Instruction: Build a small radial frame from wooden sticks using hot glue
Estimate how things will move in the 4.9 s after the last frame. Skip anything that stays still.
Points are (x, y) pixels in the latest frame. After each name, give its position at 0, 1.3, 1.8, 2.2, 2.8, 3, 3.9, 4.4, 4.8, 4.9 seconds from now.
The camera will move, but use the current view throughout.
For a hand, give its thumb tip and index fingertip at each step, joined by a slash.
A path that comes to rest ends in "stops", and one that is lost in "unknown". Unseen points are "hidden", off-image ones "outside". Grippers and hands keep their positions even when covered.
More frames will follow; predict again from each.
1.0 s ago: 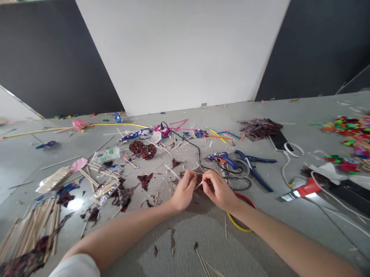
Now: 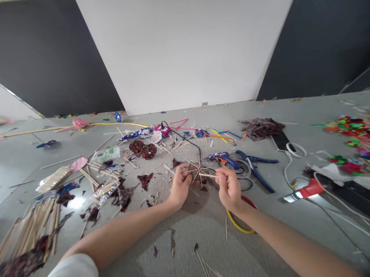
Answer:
blue hot glue gun: (224, 158) (224, 158) (224, 158) (223, 157) (218, 159) (218, 157) (228, 150) (216, 161) stops
white-tipped wooden stick: (209, 176) (211, 180) (210, 182) (197, 172) (192, 169) (191, 168) (195, 171) (184, 165) stops
left hand: (194, 173)/(190, 167) (198, 175)/(192, 168) (206, 187)/(207, 179) (200, 177)/(199, 181) (195, 172)/(197, 171) (193, 169)/(195, 169) (197, 175)/(198, 180) (187, 163)/(188, 163) (190, 165)/(189, 163) (191, 166)/(190, 163)
right hand: (219, 177)/(215, 171) (213, 175)/(211, 179) (205, 184)/(204, 185) (224, 159)/(226, 154) (220, 164)/(223, 160) (220, 163)/(223, 158) (225, 156)/(230, 154) (213, 167)/(221, 166) (212, 167)/(219, 169) (212, 167)/(218, 169)

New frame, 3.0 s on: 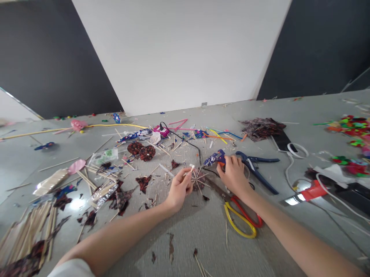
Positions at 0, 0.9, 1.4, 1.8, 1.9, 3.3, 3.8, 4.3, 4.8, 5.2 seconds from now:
blue hot glue gun: (217, 158) (227, 151) (215, 163) (214, 161) (213, 161) (211, 161) (211, 161) (211, 161) (213, 160) (215, 159)
radial wooden stick frame: (197, 179) (198, 170) (195, 171) stops
white-tipped wooden stick: (190, 171) (194, 173) (182, 167) stops
left hand: (192, 172)/(194, 171) (195, 177)/(197, 182) (185, 166)/(187, 165) (189, 168)/(188, 165) (189, 168)/(188, 165) (188, 168)/(187, 168) stops
right hand: (220, 164)/(223, 160) (225, 157)/(230, 156) (212, 169)/(220, 168) (211, 169)/(218, 171) stops

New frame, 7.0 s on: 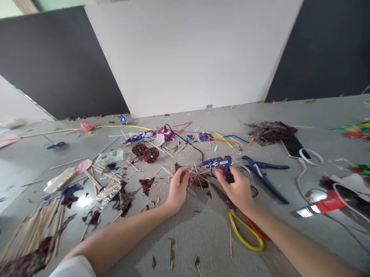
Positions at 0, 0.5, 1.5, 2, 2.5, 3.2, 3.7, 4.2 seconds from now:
left hand: (189, 171)/(191, 169) (190, 171)/(191, 170) (191, 172)/(186, 161) stops

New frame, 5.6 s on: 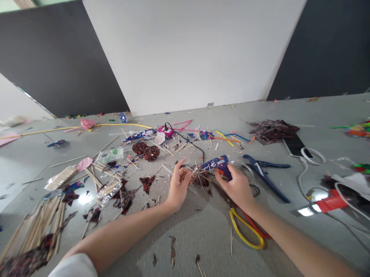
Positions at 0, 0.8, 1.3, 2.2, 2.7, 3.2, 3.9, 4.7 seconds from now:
white-tipped wooden stick: (189, 170) (189, 170) (192, 172) (192, 170) (212, 209) (211, 209) (211, 206) (205, 184)
left hand: (191, 171)/(186, 161) (192, 171)/(186, 160) (194, 173)/(196, 169) (194, 176)/(191, 162) (208, 211)/(219, 188) (207, 210)/(219, 192) (208, 206)/(217, 186) (203, 185)/(205, 176)
right hand: (216, 172)/(222, 174) (220, 170)/(224, 171) (221, 170)/(224, 163) (222, 170)/(225, 164) (216, 197)/(212, 185) (219, 187)/(215, 191) (219, 187)/(214, 190) (220, 180)/(213, 172)

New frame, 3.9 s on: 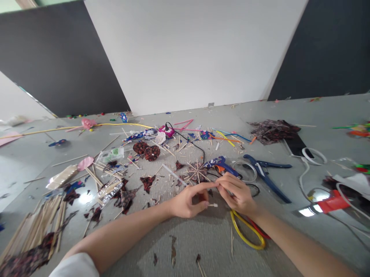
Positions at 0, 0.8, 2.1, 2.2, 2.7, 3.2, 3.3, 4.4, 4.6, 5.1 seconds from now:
white-tipped wooden stick: (212, 205) (205, 183) (209, 186) (209, 187) (209, 187) (208, 186) (208, 186) (207, 186) (207, 185) (204, 184)
left hand: (208, 206)/(217, 186) (204, 185)/(206, 175) (207, 189)/(208, 181) (207, 189)/(208, 181) (206, 187)/(207, 181) (205, 186)/(207, 181) (205, 186)/(207, 180) (203, 184)/(205, 179) stops
right hand: (219, 186)/(215, 190) (221, 179)/(213, 172) (210, 189)/(209, 186) (210, 189)/(208, 186) (210, 189)/(209, 186) (209, 189)/(209, 186) (209, 189)/(209, 186) (213, 187)/(207, 185) (214, 186)/(207, 184) (214, 181)/(212, 181)

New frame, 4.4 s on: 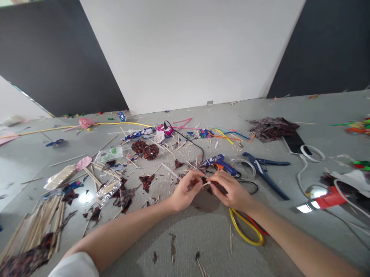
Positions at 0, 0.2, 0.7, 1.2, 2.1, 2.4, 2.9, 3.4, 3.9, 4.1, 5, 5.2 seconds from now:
right hand: (212, 185)/(207, 183) (213, 184)/(207, 182) (214, 179)/(211, 179) (213, 180)/(215, 186) (212, 183)/(207, 179) (209, 187)/(206, 183) (209, 188)/(206, 187) (209, 188)/(206, 184) (209, 187)/(205, 184) (209, 188)/(205, 185) (209, 188)/(203, 185) (209, 187)/(203, 181)

